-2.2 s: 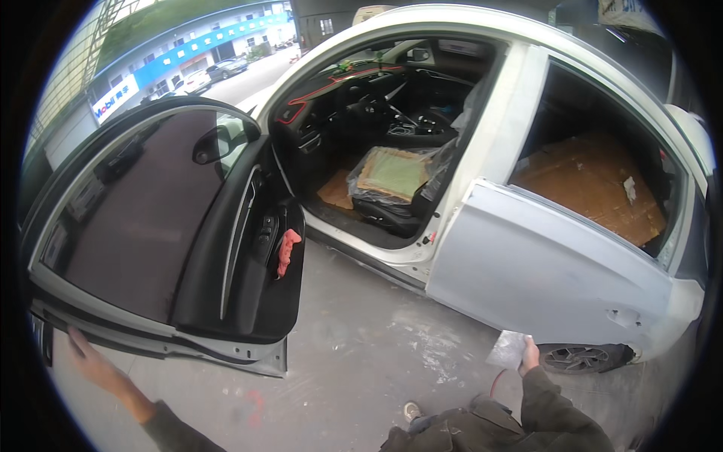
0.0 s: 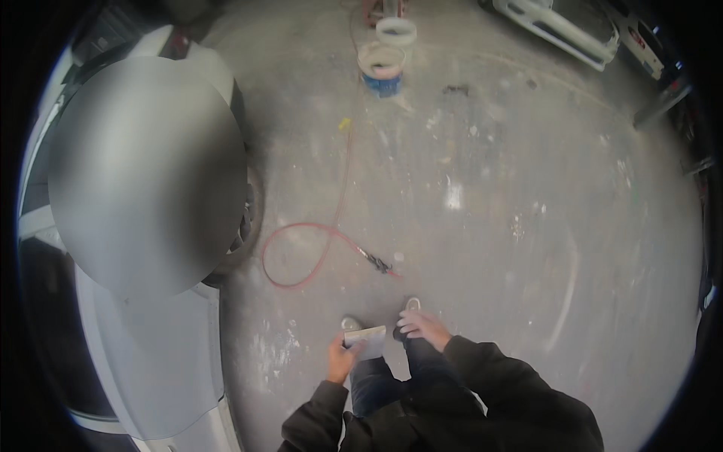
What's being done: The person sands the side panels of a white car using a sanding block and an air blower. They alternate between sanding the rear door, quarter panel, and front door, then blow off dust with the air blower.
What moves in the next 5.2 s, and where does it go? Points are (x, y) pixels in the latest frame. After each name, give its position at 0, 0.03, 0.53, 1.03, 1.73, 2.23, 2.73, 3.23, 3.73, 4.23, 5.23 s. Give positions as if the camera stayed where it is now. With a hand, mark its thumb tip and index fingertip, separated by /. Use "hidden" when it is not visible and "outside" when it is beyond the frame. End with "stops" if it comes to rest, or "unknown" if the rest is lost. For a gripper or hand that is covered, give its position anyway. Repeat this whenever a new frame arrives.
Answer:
yellow and gray sanding block: (365, 342) (362, 343) (347, 339) (356, 348) (372, 333) (398, 307) (444, 383) (443, 398) (452, 393) outside outside
air blow gun with red hose: (376, 262) (376, 262) (376, 262) (372, 266) (419, 184) (285, 256) (360, 389) (483, 413) (431, 412) (469, 395) (498, 388)
left hand: (362, 338)/(359, 331) (360, 336)/(357, 330) (339, 328)/(340, 323) (348, 332)/(336, 320) (425, 206)/(409, 190) (356, 277)/(333, 277) (453, 412)/(436, 394) (459, 429)/(445, 416) (446, 404)/(433, 407) outside outside
right hand: (407, 314)/(400, 315) (415, 309)/(407, 311) (414, 278)/(418, 278) (386, 282)/(395, 286) (411, 174)/(406, 157) (323, 311)/(277, 313) (415, 438)/(398, 444) (514, 429)/(505, 431) (457, 417)/(446, 414) (489, 394)/(471, 373) (516, 387)/(501, 369)

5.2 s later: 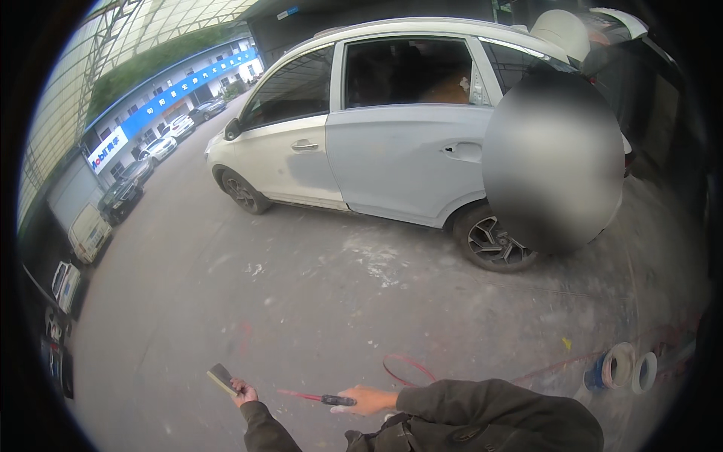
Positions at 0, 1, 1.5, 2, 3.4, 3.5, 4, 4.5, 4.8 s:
yellow and gray sanding block: (223, 379) (228, 375) (224, 362) (245, 379) (316, 364) (331, 361) hidden hidden hidden
air blow gun with red hose: (337, 400) (334, 411) (348, 421) (362, 418) (514, 276) (527, 248) (520, 193) (521, 158) (511, 119)
left hand: (228, 382)/(228, 377) (229, 376)/(225, 375) (215, 367)/(212, 366) (236, 379)/(231, 380) (312, 356)/(321, 356) (327, 352)/(335, 352) (358, 348)/(364, 348) (338, 367)/(342, 364) (328, 362)/(333, 360)
right hand: (331, 411)/(347, 409) (332, 421)/(348, 414) (351, 430)/(359, 421) (360, 424)/(369, 416) (504, 273)/(502, 286) (520, 246)/(521, 259) (515, 194)/(520, 206) (515, 157)/(519, 171) (502, 121)/(513, 131)

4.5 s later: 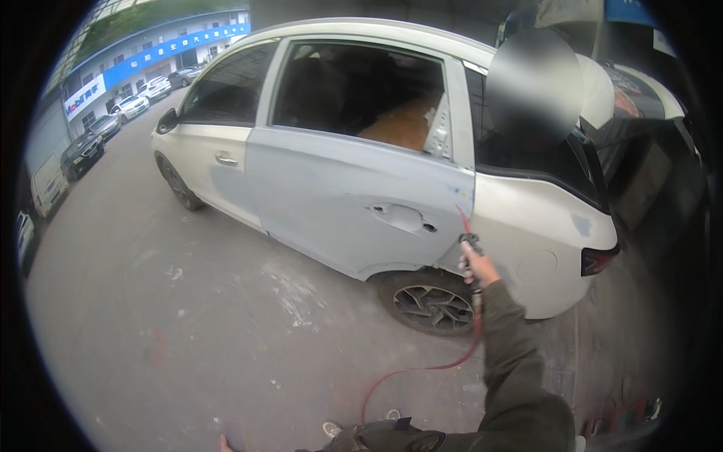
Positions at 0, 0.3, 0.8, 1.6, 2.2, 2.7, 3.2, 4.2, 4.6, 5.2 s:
yellow and gray sanding block: hidden hidden outside outside (260, 433) (246, 444) (232, 440) (164, 303) (158, 325) (161, 305)
air blow gun with red hose: (471, 245) (472, 192) (311, 154) (376, 231) (453, 286) (414, 279) (348, 280) (331, 233) (253, 186) (314, 265)
left hand: (220, 425)/(227, 421) (213, 417)/(219, 413) outside/(257, 451) outside (244, 432)/(252, 428) (233, 445)/(240, 440) (218, 438)/(227, 436) (156, 298)/(165, 303) (148, 319)/(156, 323) (154, 298)/(161, 302)
right hand: (463, 243)/(463, 261) (459, 192)/(471, 209) (305, 161)/(317, 167) (370, 236)/(381, 245) (444, 285)/(448, 300) (406, 283)/(416, 291) (338, 283)/(348, 292) (325, 233)/(329, 249) (247, 192)/(255, 200) (308, 265)/(316, 274)

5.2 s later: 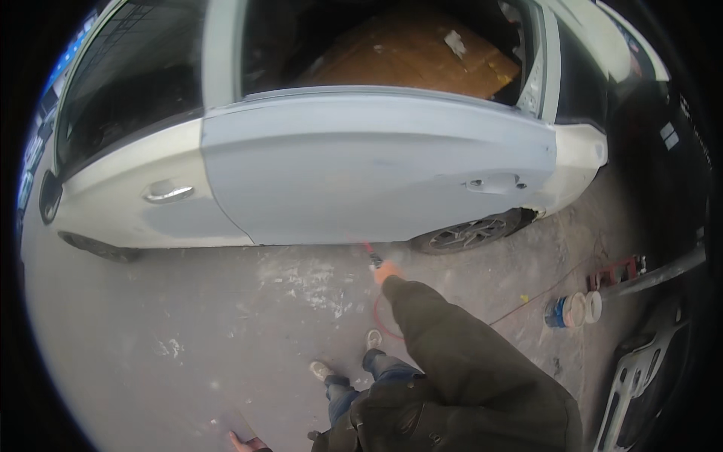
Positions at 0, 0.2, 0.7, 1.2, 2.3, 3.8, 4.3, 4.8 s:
yellow and gray sanding block: (237, 428) (242, 423) outside outside (175, 368) (237, 359) (330, 361) (314, 348)
air blow gun with red hose: (376, 261) (427, 267) (413, 273) (316, 277) (266, 231) (405, 295) (331, 311) (253, 325)
left hand: (226, 432)/(230, 423) (235, 426)/(237, 419) outside outside (169, 370)/(175, 363) (224, 366)/(224, 347) (309, 351)/(312, 344) (295, 354)/(296, 346)
right hand: (371, 266)/(381, 268) (422, 272)/(429, 278) (410, 281)/(416, 283) (314, 286)/(325, 285) (247, 239)/(265, 244) (394, 298)/(397, 305) (327, 317)/(321, 323) (303, 314)/(284, 320)

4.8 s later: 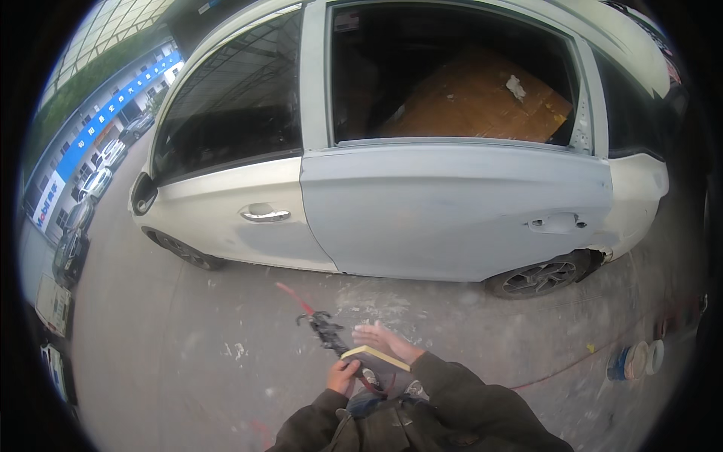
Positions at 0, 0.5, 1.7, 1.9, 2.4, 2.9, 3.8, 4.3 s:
yellow and gray sanding block: (375, 360) (366, 357) (413, 173) (478, 189) (352, 181) (398, 183) (333, 184) (331, 225)
air blow gun with red hose: (325, 331) (314, 332) (300, 315) (296, 314) hidden hidden (281, 332) (290, 331)
left hand: (356, 362)/(359, 356) (339, 358)/(340, 352) (326, 327)/(331, 333) (322, 328)/(326, 334) (325, 325)/(329, 334) (324, 326)/(327, 334) (308, 337)/(308, 337) (318, 338)/(314, 334)
right hand: (372, 326)/(354, 330) (366, 356)/(365, 351) (427, 188)/(417, 171) (460, 191)/(473, 176) (352, 201)/(348, 177) (380, 195)/(399, 178) (332, 200)/(323, 182) (339, 240)/(326, 230)

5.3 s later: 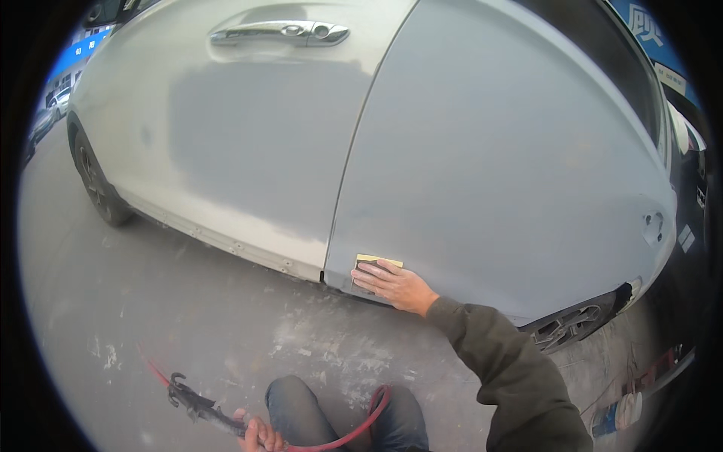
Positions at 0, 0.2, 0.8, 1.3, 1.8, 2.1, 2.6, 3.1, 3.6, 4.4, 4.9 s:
yellow and gray sanding block: (377, 272) (429, 104) (450, 163) (444, 283) (481, 248) (512, 219) (501, 284) (621, 165) (576, 137) (619, 192) (582, 165)
air blow gun with red hose: (197, 403) (187, 397) (193, 396) (205, 399) (217, 388) (200, 376) hidden hidden hidden hidden hidden
left hand: (251, 418)/(255, 429) (242, 414)/(246, 423) (243, 413)/(241, 404) (260, 416)/(268, 430) (264, 409)/(274, 421) (260, 404)/(267, 425) (280, 399)/(283, 423) (281, 394)/(282, 417) (297, 387)/(297, 408) (308, 392)/(306, 397) (299, 394)/(296, 423)
right hand: (382, 277)/(355, 269) (444, 149)/(429, 116) (459, 203)/(448, 174) (449, 287)/(431, 276) (473, 262)/(481, 240) (497, 247)/(512, 219) (480, 287)/(502, 269) (610, 177)/(627, 158) (557, 157)/(580, 126) (605, 202)/(627, 188) (566, 178)/(585, 162)

